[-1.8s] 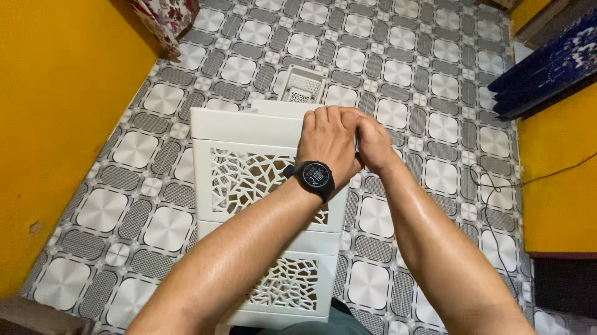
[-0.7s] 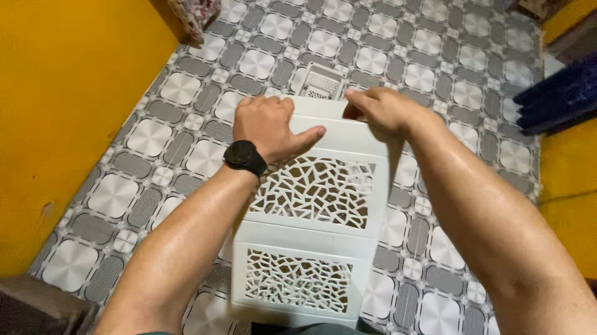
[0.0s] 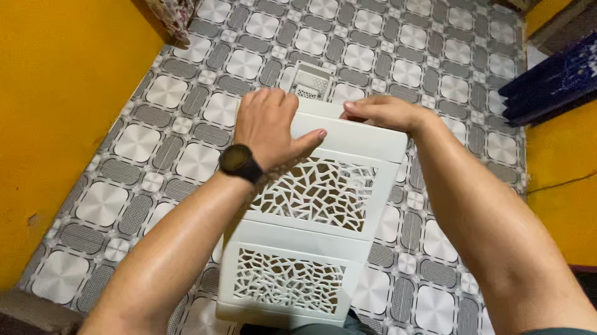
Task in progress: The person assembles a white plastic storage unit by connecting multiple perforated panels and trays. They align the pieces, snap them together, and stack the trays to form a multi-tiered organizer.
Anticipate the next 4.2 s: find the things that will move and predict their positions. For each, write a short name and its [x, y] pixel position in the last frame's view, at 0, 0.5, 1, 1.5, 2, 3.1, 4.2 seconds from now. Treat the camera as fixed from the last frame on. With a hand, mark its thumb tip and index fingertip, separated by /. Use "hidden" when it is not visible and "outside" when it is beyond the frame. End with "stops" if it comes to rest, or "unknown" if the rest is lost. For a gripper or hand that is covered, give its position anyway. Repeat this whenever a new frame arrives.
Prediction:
white plastic tiered storage rack: [306, 216] [316, 210] [295, 201] [298, 201] [305, 201] [290, 205] [279, 206]
left hand: [319, 133]/[289, 102] [281, 185]/[264, 175] [284, 184]/[264, 179] [278, 137]/[266, 149] [273, 131]/[265, 143] [393, 121]/[365, 124] [381, 117]/[354, 119]
right hand: [349, 107]/[345, 123] [380, 126]/[373, 129] [249, 105]/[270, 100] [268, 93]/[277, 100] [329, 111]/[347, 75] [369, 183]/[350, 201] [357, 220]/[318, 225]

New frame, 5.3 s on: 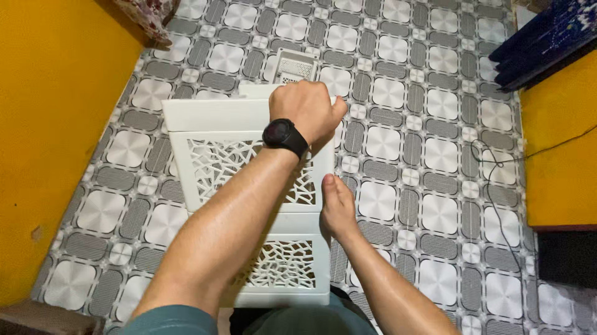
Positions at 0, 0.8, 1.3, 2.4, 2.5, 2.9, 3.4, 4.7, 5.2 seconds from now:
white plastic tiered storage rack: [259, 197] [257, 198] [263, 199] [295, 187] [293, 186] [288, 180] [295, 176] [286, 175] [294, 176]
left hand: [340, 97]/[318, 106] [342, 99]/[321, 106] [341, 100]/[321, 104] [265, 144]/[253, 151] [278, 146]/[264, 147] [293, 146]/[261, 147] [295, 137]/[260, 129] [279, 114]/[261, 62] [312, 114]/[305, 78]
right hand: [329, 177]/[322, 191] [333, 151]/[322, 157] [327, 160]/[318, 163] [361, 154]/[372, 144] [391, 118]/[420, 113] [256, 89]/[277, 81] [263, 91]/[276, 87] [271, 104]/[272, 83] [312, 144]/[315, 86]

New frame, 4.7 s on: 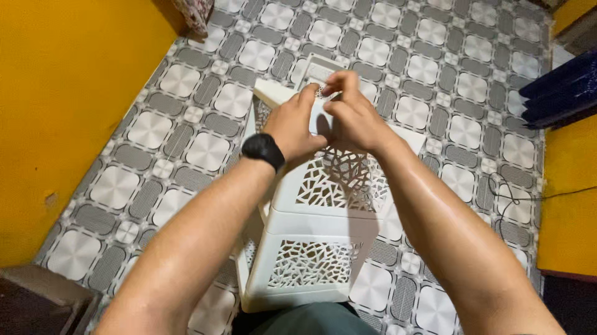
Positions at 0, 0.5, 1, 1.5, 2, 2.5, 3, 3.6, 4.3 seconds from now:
left hand: [325, 136]/[317, 83] [356, 140]/[357, 103] [358, 139]/[362, 108] [360, 141]/[368, 106] [352, 142]/[358, 112] [438, 188]/[411, 144] [431, 184]/[415, 153] [437, 189]/[416, 156] [448, 169]/[414, 150]
right hand: [320, 125]/[324, 105] [352, 170]/[365, 112] [353, 173]/[379, 111] [359, 174]/[382, 111] [385, 209]/[376, 206] [381, 225]/[371, 223] [381, 222]/[364, 224] [419, 208]/[388, 198] [411, 215]/[385, 204]

